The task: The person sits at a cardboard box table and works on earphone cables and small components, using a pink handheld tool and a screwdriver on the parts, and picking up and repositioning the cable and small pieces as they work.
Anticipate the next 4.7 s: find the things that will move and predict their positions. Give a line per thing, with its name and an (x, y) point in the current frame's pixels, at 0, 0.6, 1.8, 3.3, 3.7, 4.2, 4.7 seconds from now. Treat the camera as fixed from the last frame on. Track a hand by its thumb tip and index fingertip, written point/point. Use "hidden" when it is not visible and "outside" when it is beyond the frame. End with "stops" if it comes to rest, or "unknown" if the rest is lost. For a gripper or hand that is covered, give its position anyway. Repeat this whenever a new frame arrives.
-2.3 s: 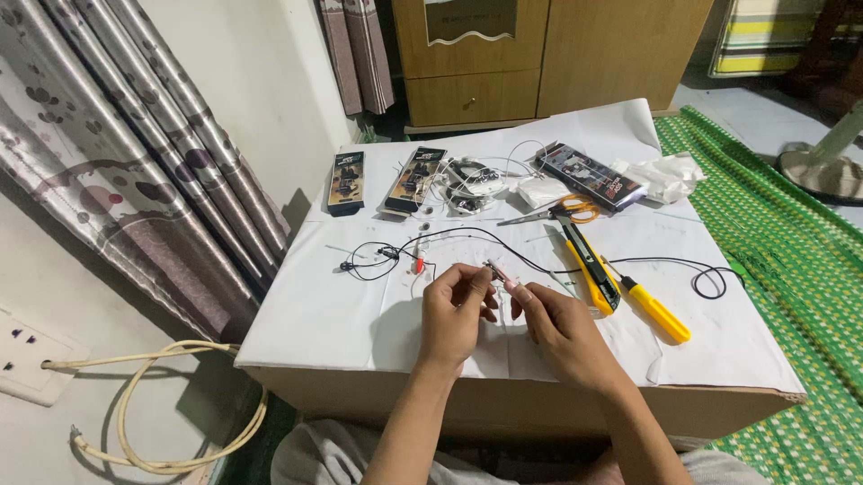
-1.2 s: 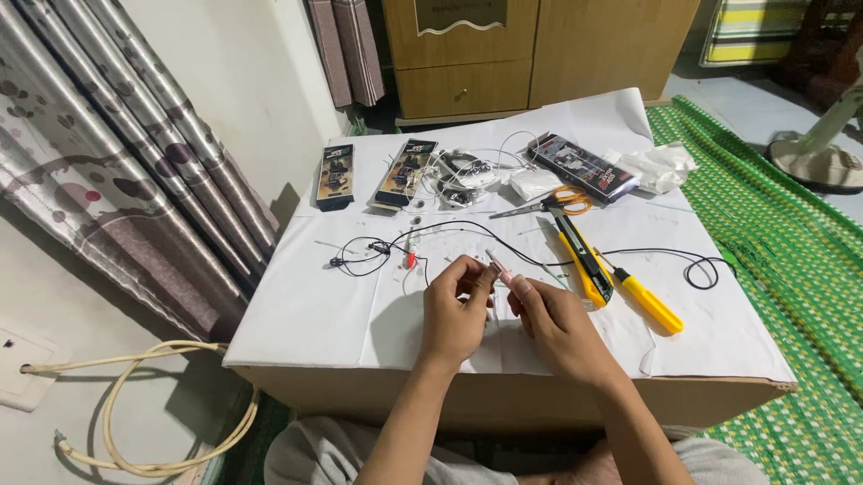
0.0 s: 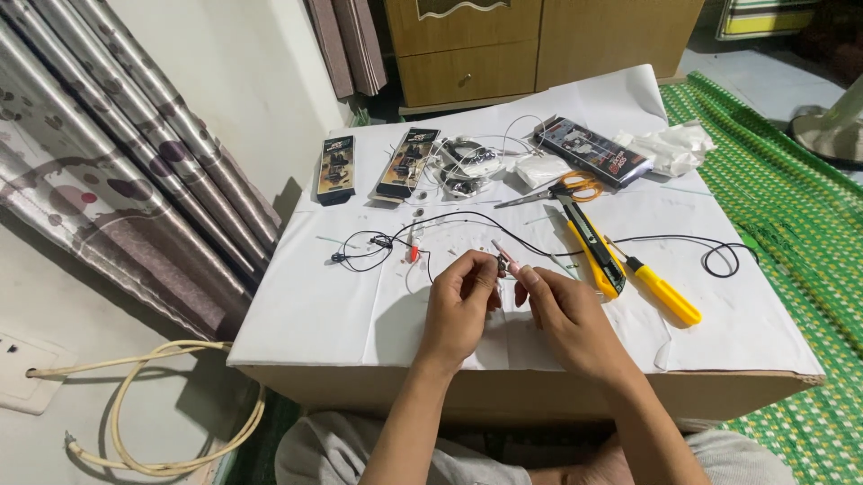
left hand: (495, 260)/(505, 277) (493, 259)/(503, 278) (493, 261)/(501, 277) (507, 272)/(493, 257) (514, 275)/(499, 249) (497, 258)/(485, 257) (501, 265)/(498, 262)
right hand: (531, 272)/(516, 313) (533, 270)/(516, 313) (535, 271)/(520, 313) (532, 272)/(520, 302) (525, 271)/(521, 292) (512, 288)/(517, 277) (514, 286)/(515, 273)

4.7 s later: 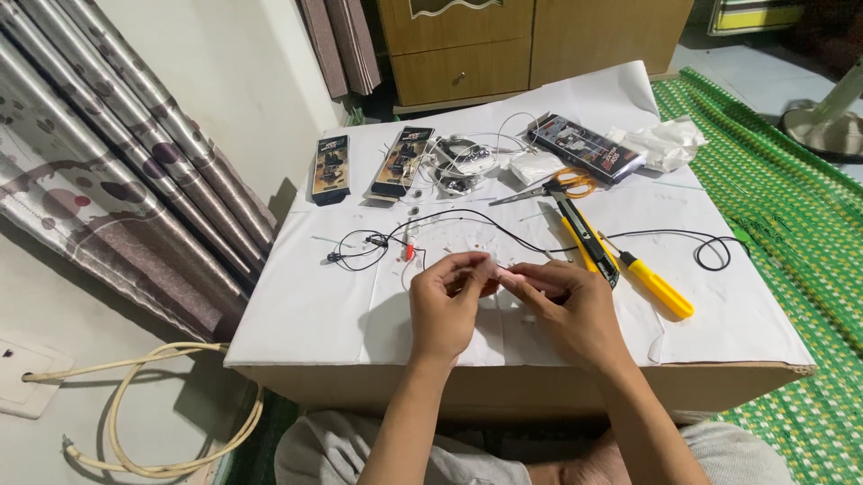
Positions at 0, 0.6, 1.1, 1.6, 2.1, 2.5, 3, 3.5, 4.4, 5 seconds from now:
pink handheld tool with metal tip: (514, 276) (513, 275) (515, 277) (512, 277) (513, 277) (513, 279) (511, 278) (512, 278) (519, 270) (535, 220)
small black earbud piece: (489, 269) (489, 267) (484, 264) (488, 269) (490, 270) (490, 272) (485, 270) (492, 272) (475, 253) (482, 239)
left hand: (493, 261)/(490, 258) (490, 258)/(486, 254) (483, 256)/(481, 255) (490, 261)/(488, 258) (494, 264)/(488, 260) (495, 265)/(485, 265) (487, 260)/(478, 263) (500, 266)/(490, 265) (476, 257)/(473, 245) (495, 248)/(487, 230)
right hand: (506, 282)/(507, 268) (507, 284)/(508, 272) (509, 285)/(510, 274) (507, 285)/(508, 275) (510, 284)/(510, 274) (506, 284)/(506, 271) (507, 284)/(509, 272) (509, 285)/(509, 274) (528, 268)/(522, 274) (551, 202)/(546, 257)

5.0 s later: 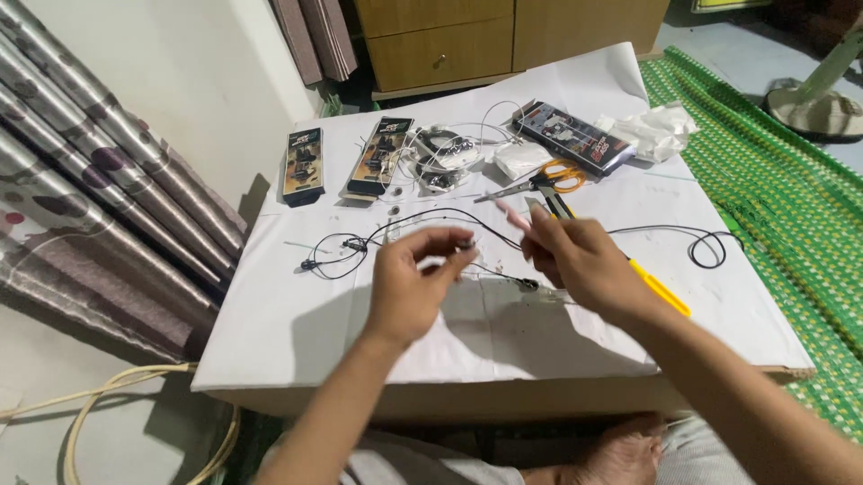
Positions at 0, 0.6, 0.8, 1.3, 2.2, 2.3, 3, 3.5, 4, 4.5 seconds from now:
pink handheld tool with metal tip: (520, 224) (489, 181) (487, 178) (482, 181) (482, 188) (483, 187) (480, 188) (481, 187) (489, 181) (493, 179)
small black earbud piece: (465, 245) (466, 196) (467, 191) (465, 189) (466, 193) (468, 194) (472, 195) (471, 217) (481, 233) (482, 234)
left hand: (479, 254)/(470, 235) (470, 203)/(475, 190) (473, 194)/(471, 184) (473, 192)/(468, 186) (478, 199)/(471, 193) (477, 201)/(468, 194) (483, 199)/(479, 197) (467, 214)/(484, 201) (441, 223)/(463, 206) (483, 237)/(472, 240)
right hand: (538, 205)/(532, 263) (488, 171)/(520, 219) (489, 167)/(521, 214) (490, 169)/(527, 217) (491, 180)/(529, 225) (491, 182)/(532, 226) (491, 184)/(532, 225) (491, 180)/(532, 223) (497, 174)/(533, 223) (498, 171)/(534, 221)

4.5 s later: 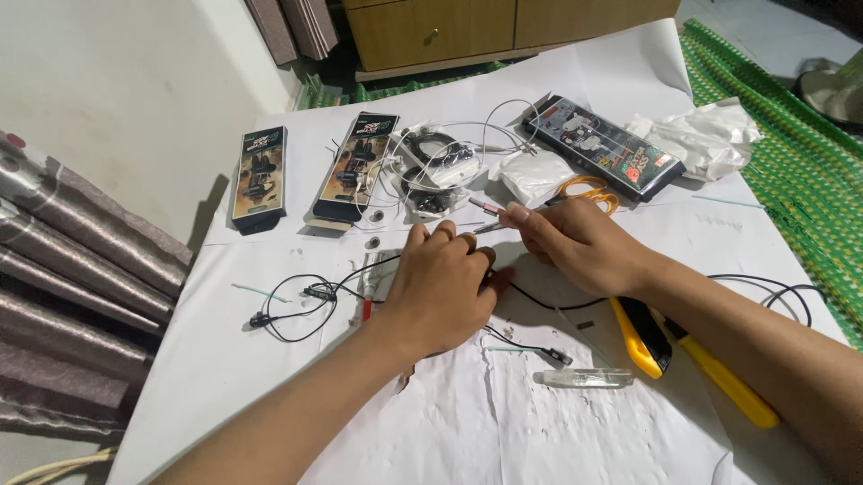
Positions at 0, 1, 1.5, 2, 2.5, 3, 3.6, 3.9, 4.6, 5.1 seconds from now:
pink handheld tool with metal tip: (506, 214) (479, 261) (488, 243) (484, 240) (488, 239) (489, 241) (487, 244) (488, 244) (490, 238) (483, 242)
small black earbud piece: (489, 276) (466, 248) stops
left hand: (490, 281)/(476, 281) (468, 224)/(470, 268) (471, 229)/(469, 260) (471, 232)/(462, 262) (468, 226)/(460, 257) (466, 225)/(453, 258) (462, 229)/(461, 250) (465, 230)/(472, 254) (462, 236)/(462, 256) (467, 228)/(470, 258)
right hand: (512, 205)/(559, 269) (493, 261)/(489, 263) (499, 241)/(500, 260) (505, 231)/(522, 281) (498, 244)/(511, 263) (498, 246)/(508, 261) (497, 252)/(507, 265) (498, 251)/(499, 261) (496, 243)/(505, 262) (491, 245)/(502, 272)

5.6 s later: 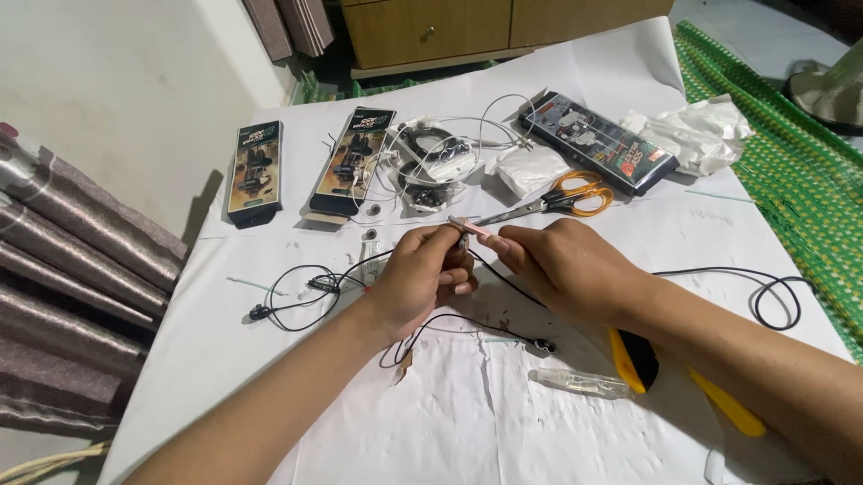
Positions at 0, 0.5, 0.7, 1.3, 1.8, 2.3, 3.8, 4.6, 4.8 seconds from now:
pink handheld tool with metal tip: (483, 232) (480, 232) (482, 231) (482, 234) (483, 235) (478, 244) (516, 208) (531, 193) (531, 190)
small black earbud piece: (462, 240) (465, 241) (465, 239) (469, 242) (464, 240) (459, 237) (475, 245) (486, 249) (485, 246)
left hand: (469, 220)/(454, 254) (472, 219)/(459, 254) (465, 214)/(457, 254) (473, 220)/(476, 251) (467, 216)/(466, 251) (463, 216)/(464, 251) (468, 225)/(469, 265) (488, 263)/(475, 261) (497, 259)/(473, 240)
right hand: (495, 236)/(519, 271) (495, 230)/(517, 271) (495, 229)/(516, 273) (495, 232)/(517, 276) (494, 234)/(506, 263) (494, 247)/(490, 252) (492, 259)/(494, 254) (502, 250)/(530, 229) (502, 249)/(533, 228)

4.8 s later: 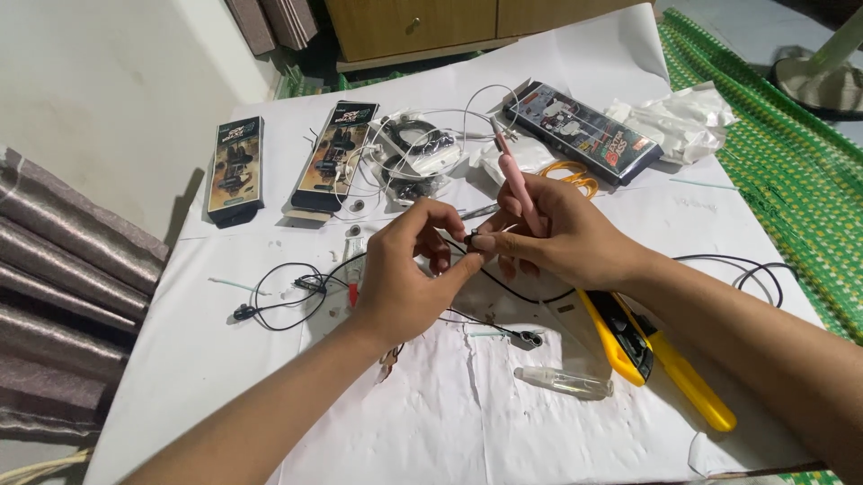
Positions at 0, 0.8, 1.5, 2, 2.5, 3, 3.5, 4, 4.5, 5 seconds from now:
pink handheld tool with metal tip: (516, 183) (517, 187) (516, 187) (517, 186) (518, 186) (516, 185) (515, 186) (534, 166) (465, 419) (487, 305)
left hand: (484, 254)/(459, 235) (496, 391)/(483, 187) (486, 267)/(450, 178) (503, 346)/(468, 190) (465, 301)/(455, 180) (468, 244)/(432, 172) (482, 255)/(477, 234) (475, 251)/(462, 235) (471, 243)/(461, 231) (461, 238)/(460, 228)
right hand: (489, 244)/(519, 222) (488, 251)/(519, 230) (486, 250)/(511, 229) (486, 247)/(516, 227) (486, 247)/(518, 229) (489, 247)/(518, 229) (487, 245)/(516, 226) (490, 231)/(521, 205) (479, 256)/(501, 336) (478, 249)/(498, 301)

